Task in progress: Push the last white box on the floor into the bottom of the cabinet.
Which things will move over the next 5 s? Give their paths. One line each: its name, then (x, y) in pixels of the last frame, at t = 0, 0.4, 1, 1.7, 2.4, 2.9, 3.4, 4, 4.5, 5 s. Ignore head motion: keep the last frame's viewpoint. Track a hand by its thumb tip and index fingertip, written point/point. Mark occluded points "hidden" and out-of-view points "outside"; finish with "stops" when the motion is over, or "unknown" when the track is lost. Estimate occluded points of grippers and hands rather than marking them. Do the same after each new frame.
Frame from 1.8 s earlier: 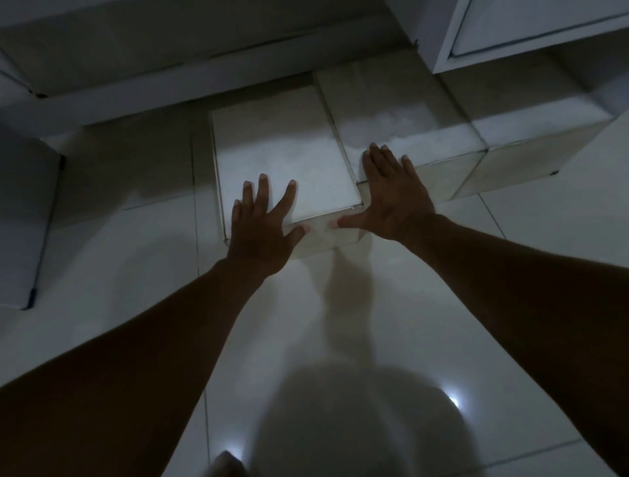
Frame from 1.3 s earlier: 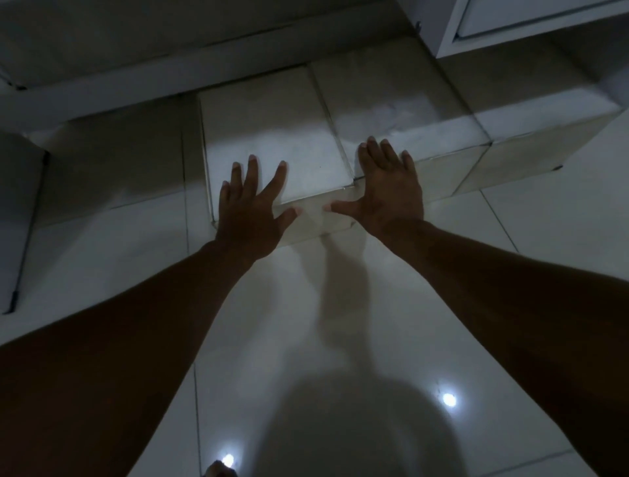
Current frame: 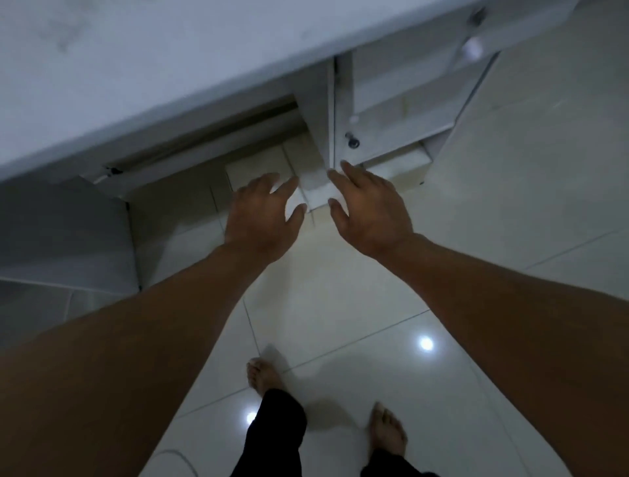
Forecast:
white cardboard box with two smudges on the lid: hidden hidden hidden (461, 53) (461, 53) (461, 53) (461, 53) (436, 72) (432, 79) (458, 43)
left hand: (303, 204)/(293, 174) outside unknown
right hand: (333, 200)/(335, 170) outside unknown

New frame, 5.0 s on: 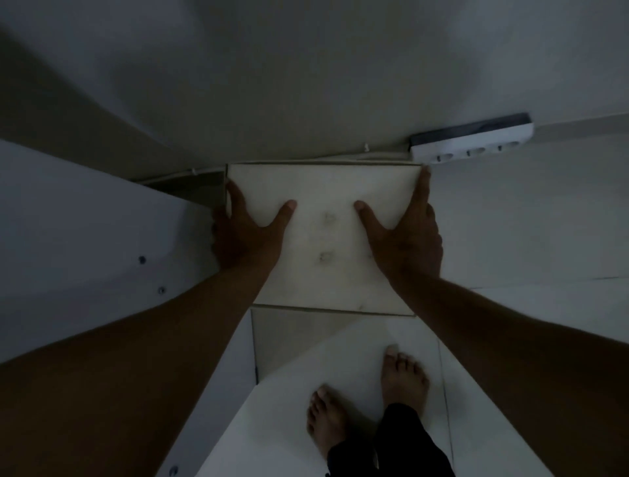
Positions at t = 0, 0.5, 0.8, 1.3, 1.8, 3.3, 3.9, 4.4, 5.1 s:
white cardboard box with two smudges on the lid: (326, 237) (385, 281) hidden hidden hidden hidden hidden hidden outside
left hand: (291, 199)/(225, 178) (302, 172)/(137, 90) unknown
right hand: (358, 201)/(431, 165) (519, 199)/outside unknown

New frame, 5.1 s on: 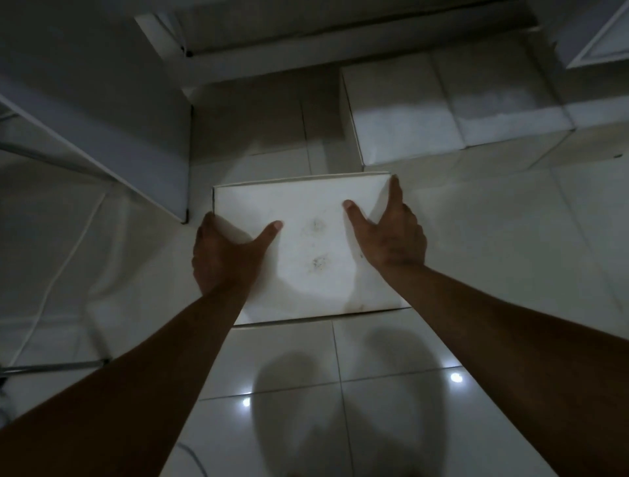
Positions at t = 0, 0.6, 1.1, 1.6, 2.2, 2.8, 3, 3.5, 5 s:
white cardboard box with two smudges on the lid: (313, 247) (310, 259) (309, 260) (310, 237) (306, 233) (309, 229) (312, 216) (311, 178) (307, 136)
left hand: (279, 219)/(216, 213) (284, 245)/(231, 232) (302, 323)/(294, 252) (268, 266)/(268, 219) (283, 241)/(248, 231) (312, 309)/(293, 236) (311, 283)/(297, 223) (323, 236)/(298, 189) (320, 184)/(295, 143)
right hand: (350, 200)/(399, 175) (340, 225)/(374, 201) (306, 228)/(320, 194) (323, 227)/(351, 192) (326, 235)/(360, 204) (335, 290)/(347, 233) (335, 276)/(349, 222) (331, 233)/(345, 179) (346, 182)/(369, 140)

